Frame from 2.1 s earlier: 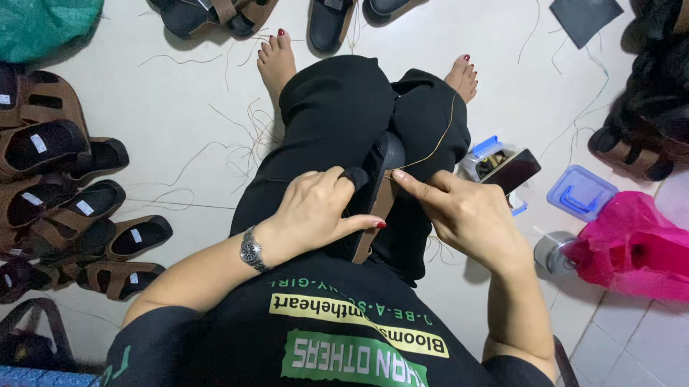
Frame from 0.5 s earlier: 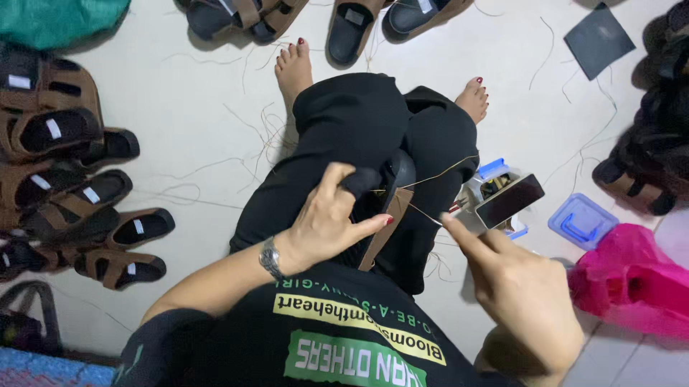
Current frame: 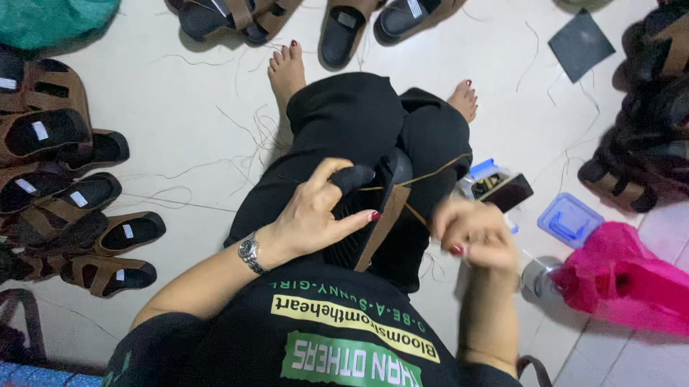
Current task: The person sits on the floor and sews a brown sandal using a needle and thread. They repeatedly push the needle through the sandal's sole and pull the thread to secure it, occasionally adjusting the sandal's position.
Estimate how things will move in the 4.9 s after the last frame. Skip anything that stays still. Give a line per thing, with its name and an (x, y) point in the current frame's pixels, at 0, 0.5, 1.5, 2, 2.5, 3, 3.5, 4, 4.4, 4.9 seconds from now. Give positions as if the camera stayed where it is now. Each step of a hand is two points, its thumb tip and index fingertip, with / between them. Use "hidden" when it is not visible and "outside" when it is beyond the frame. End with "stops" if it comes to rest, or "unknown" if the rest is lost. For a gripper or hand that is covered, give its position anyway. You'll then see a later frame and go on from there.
sewing awl with round handle: (490, 226) (541, 241) (466, 226) (432, 237) (437, 231) (431, 233) (431, 233) (431, 233) hidden hidden
red thread snips: hidden hidden hidden (423, 206) (423, 206) (423, 206) hidden hidden hidden (471, 170)
tan sewing thread: (415, 210) (427, 184) (375, 191) (362, 193) (342, 198) (386, 198) (418, 174) (418, 141) (404, 143) (346, 160)
left hand: (366, 214)/(361, 176) (224, 123)/(213, 139) (317, 233)/(302, 243) (225, 135)/(222, 112) (254, 163)/(239, 145) (297, 176)/(294, 152) (411, 225)/(390, 225) (405, 220)/(394, 214) (414, 222)/(398, 216) (417, 233)/(391, 237)
right hand: (459, 258)/(442, 253) (514, 202)/(521, 192) (411, 201)/(410, 210) (427, 246)/(424, 239) (435, 241)/(430, 233) (435, 217)/(439, 217) (417, 196)/(423, 195) (404, 174)/(406, 166) (418, 166)/(416, 169) (472, 173)/(477, 167)

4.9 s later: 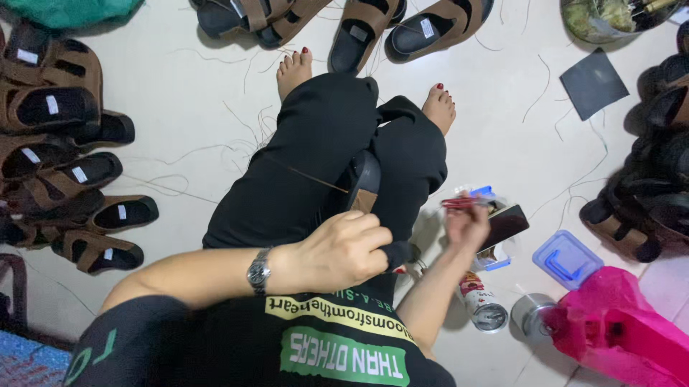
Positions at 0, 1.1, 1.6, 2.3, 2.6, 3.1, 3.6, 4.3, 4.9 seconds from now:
brown sandal with black sole: (363, 193) (363, 193) (363, 193) (340, 229) (334, 233) (333, 187) (348, 162) (367, 127) (346, 122)
sewing awl with round handle: hidden hidden hidden hidden hidden hidden (414, 261) (381, 247) (278, 204)
red thread snips: (465, 202) (351, 198) (338, 195) (354, 192) (362, 190) hidden hidden hidden hidden
tan sewing thread: (323, 181) (303, 177) (298, 178) (327, 138) (302, 136) (302, 136) hidden hidden hidden
left hand: (394, 261)/(368, 261) (397, 276)/(378, 282) (388, 294)/(370, 288) (336, 205)/(342, 202) (307, 215)/(304, 205) (304, 234)/(285, 203) (309, 239)/(298, 210) (339, 200)/(328, 187) (319, 193)/(303, 186)
right hand: (469, 204)/(476, 198) (376, 210)/(374, 194) (376, 205)/(375, 191) (375, 199)/(377, 192) (424, 185)/(433, 180) (420, 242)/(442, 226) (405, 262)/(416, 257) (454, 244)/(461, 245) (346, 172)/(328, 154)

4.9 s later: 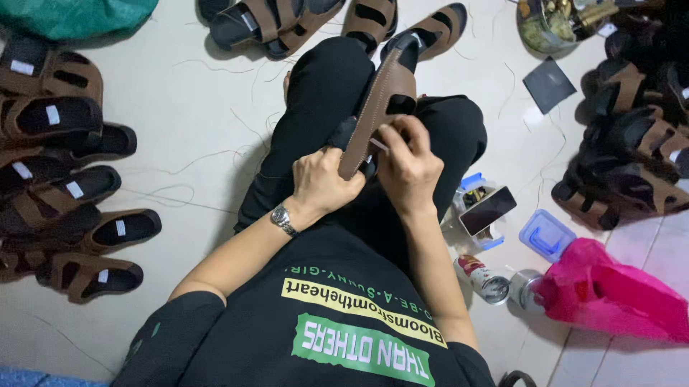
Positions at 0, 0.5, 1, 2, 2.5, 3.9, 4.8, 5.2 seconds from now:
brown sandal with black sole: (379, 105) (377, 119) (409, 134) (416, 135) (423, 126) (423, 139) (410, 139) (416, 138)
sewing awl with round handle: (379, 145) (393, 174) (406, 199) (398, 205) (414, 193) (411, 206) (523, 271) (509, 237)
tan sewing thread: hidden hidden (276, 110) (302, 162) (322, 164) (381, 205) (407, 229) (348, 186)
left hand: (357, 171)/(342, 165) (364, 177)/(348, 173) (284, 115)/(248, 100) (377, 222)/(360, 192) (386, 227)/(382, 188) (363, 213)/(366, 206) (390, 221)/(382, 166) (273, 144)/(272, 137)
right hand: (388, 145)/(378, 126) (372, 174)/(370, 134) (430, 224)/(418, 194) (426, 219)/(402, 204) (382, 215)/(389, 189) (435, 227)/(419, 210) (577, 262)/(583, 263) (523, 243)/(522, 221)

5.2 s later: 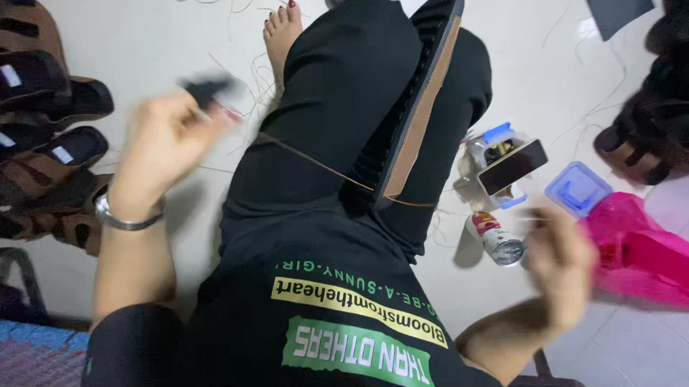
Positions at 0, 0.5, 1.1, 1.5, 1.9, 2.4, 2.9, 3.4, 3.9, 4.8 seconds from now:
sewing awl with round handle: (533, 221) (394, 199) (394, 198) (395, 197) (394, 189) (449, 226) (471, 232) (669, 280) (434, 233) (394, 204)
tan sewing thread: (334, 172) (358, 192) (366, 190) (365, 197) (360, 182) (402, 200) (408, 207) (358, 177) (395, 199) (354, 194)
left hand: (231, 130)/(230, 119) (363, 227)/(343, 178) (367, 220)/(356, 176) (362, 216)/(330, 192) (359, 195)/(360, 181) (364, 203)/(351, 169) (377, 217)/(360, 166) (210, 120)/(175, 91) (354, 224)/(365, 208) (323, 190)/(302, 142)
right hand: (550, 230)/(553, 205) (426, 216)/(399, 192) (429, 220)/(396, 192) (402, 206)/(402, 192) (407, 204)/(410, 198) (460, 251)/(451, 215) (442, 248)/(432, 245) (653, 250)/(648, 258) (400, 215)/(399, 213) (422, 220)/(404, 196)

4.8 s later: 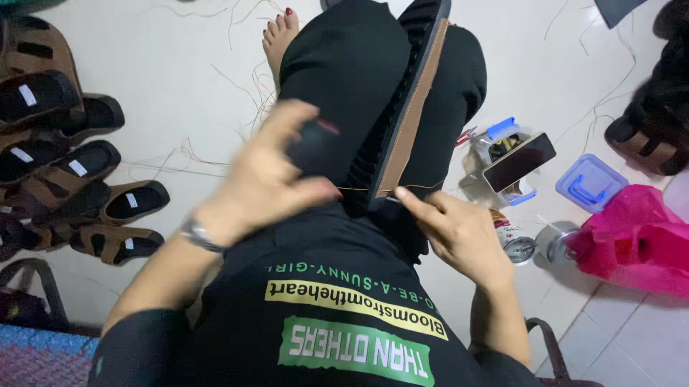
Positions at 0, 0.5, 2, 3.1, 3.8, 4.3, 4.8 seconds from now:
sewing awl with round handle: (394, 199) (393, 197) (391, 179) (389, 186) (381, 190) (392, 184) (397, 196)
tan sewing thread: (353, 189) (353, 190) (359, 186) (273, 175) (274, 182) (347, 183) (369, 189)
left hand: (322, 186)/(300, 138) (361, 218)/(335, 172) (374, 212)/(351, 172) (370, 219)/(332, 209) (370, 214)/(340, 211) (342, 207)/(357, 194) (377, 217)/(359, 181)
right hand: (423, 215)/(403, 190) (418, 209)/(396, 188) (402, 191)/(404, 182) (423, 209)/(393, 188) (401, 205)/(380, 187) (408, 198)/(405, 189) (430, 226)/(398, 192)

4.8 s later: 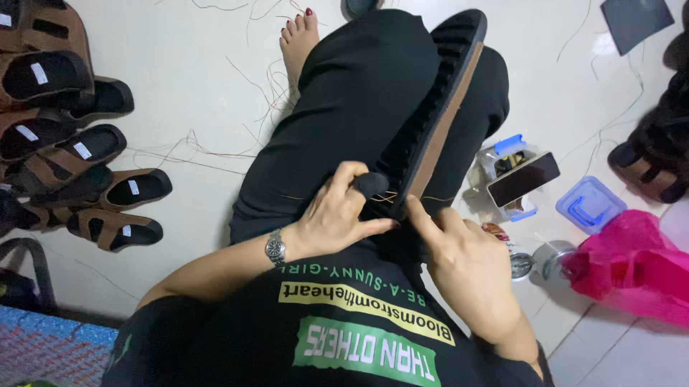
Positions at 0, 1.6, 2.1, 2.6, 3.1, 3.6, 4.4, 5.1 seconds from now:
sewing awl with round handle: (411, 206) (474, 262) (431, 232) (533, 240) (614, 246) (542, 232) (407, 206) (404, 199)
tan sewing thread: (383, 197) (410, 206) (417, 203) (362, 181) (372, 190) (389, 175) (372, 196) (374, 192)
left hand: (389, 225)/(375, 189) (382, 220)/(361, 185) (386, 224)/(384, 170) (302, 156)/(288, 127) (348, 228)/(363, 217) (387, 203)/(349, 194) (367, 228)/(352, 172) (375, 223)/(366, 171)
right hand: (441, 238)/(413, 202) (448, 262)/(458, 233) (435, 235)/(418, 223) (570, 258)/(594, 217) (601, 232)/(599, 242) (450, 217)/(438, 216) (435, 225)/(414, 201) (433, 223)/(407, 192)

